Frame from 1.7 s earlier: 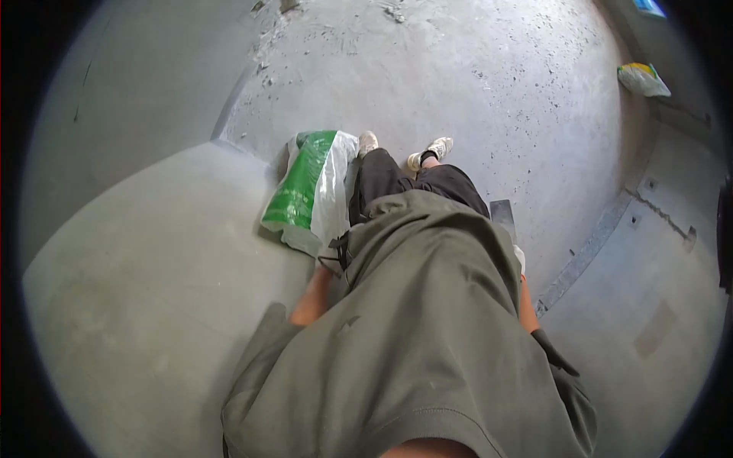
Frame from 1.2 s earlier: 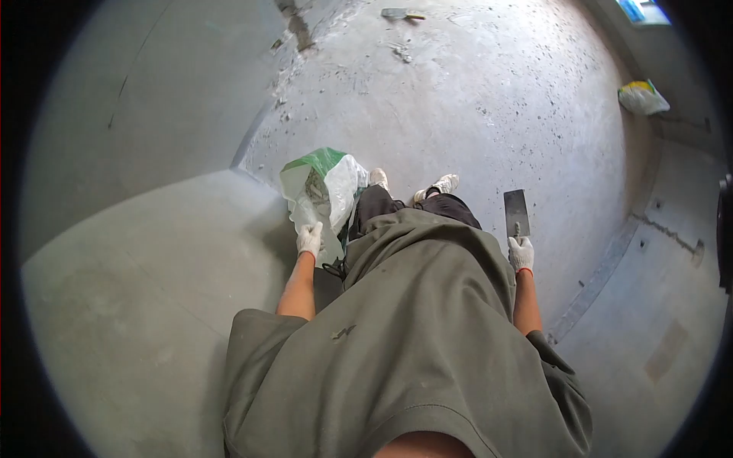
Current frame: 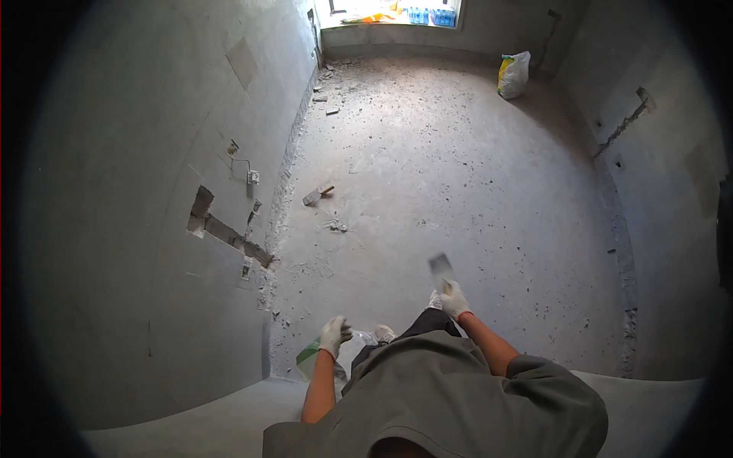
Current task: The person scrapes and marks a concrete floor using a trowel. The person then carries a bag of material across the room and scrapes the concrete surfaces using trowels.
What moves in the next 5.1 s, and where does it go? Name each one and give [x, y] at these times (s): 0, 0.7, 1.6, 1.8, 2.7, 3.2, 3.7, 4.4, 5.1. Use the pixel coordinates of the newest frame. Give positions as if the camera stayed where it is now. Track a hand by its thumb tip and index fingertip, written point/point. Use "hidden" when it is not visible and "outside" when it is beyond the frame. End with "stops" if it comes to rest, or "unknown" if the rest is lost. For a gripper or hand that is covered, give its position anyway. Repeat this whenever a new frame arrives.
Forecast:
rectangular steel trowel: [441, 270] [316, 358] [349, 341] [334, 341] [354, 291] [355, 292] [318, 353] [330, 346] [367, 348]
left hand: [341, 317]/[345, 319] [311, 347]/[310, 355] [343, 332]/[341, 334] [325, 332]/[326, 337] [359, 333]/[360, 312] [357, 312]/[363, 321] [317, 368]/[317, 363] [342, 357]/[340, 359] [389, 356]/[387, 364]
right hand: [442, 293]/[447, 279] [456, 323]/[458, 320] [459, 324]/[460, 322] [453, 326]/[457, 322] [377, 271]/[363, 274] [382, 277]/[378, 276] [487, 350]/[493, 349] [476, 292]/[477, 291] [447, 211]/[446, 212]

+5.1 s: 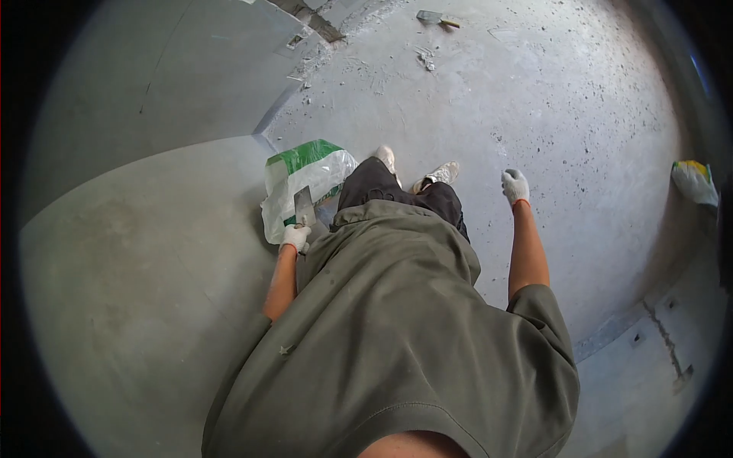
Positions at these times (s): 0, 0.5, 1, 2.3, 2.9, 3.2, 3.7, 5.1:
rectangular steel trowel: [304, 207] [323, 143] [347, 79] [375, 36] [361, 58] [354, 68] [356, 83] [425, 94]
wooden-handled scraper trowel: [436, 19] [436, 19] [436, 19] [436, 19] [436, 19] [436, 19] [436, 19] [447, 34]
left hand: [310, 230]/[306, 232] [332, 237]/[329, 245] [340, 101]/[334, 107] [416, 9]/[409, 22] [408, 11]/[402, 26] [384, 37]/[379, 51] [362, 90]/[363, 103] [427, 100]/[433, 100]
right hand: [503, 175]/[503, 173] [488, 197]/[489, 198] [506, 175]/[510, 177] outside [519, 172]/[520, 179] [506, 97]/[511, 97] [466, 56]/[468, 52] [448, 43]/[451, 43]

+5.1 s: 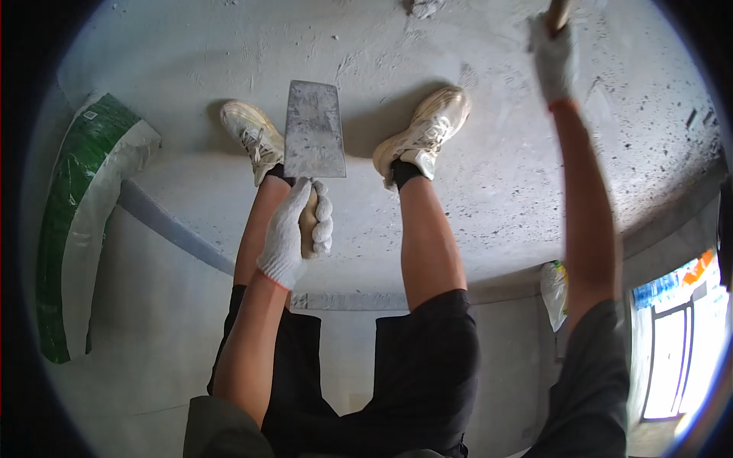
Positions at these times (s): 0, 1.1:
rectangular steel trowel: [314, 135] [277, 170]
wooden-handled scraper trowel: [558, 14] [431, 87]
left hand: [304, 180]/[320, 191] [256, 205]/[270, 219]
right hand: [529, 21]/[535, 25] [464, 104]/[462, 77]

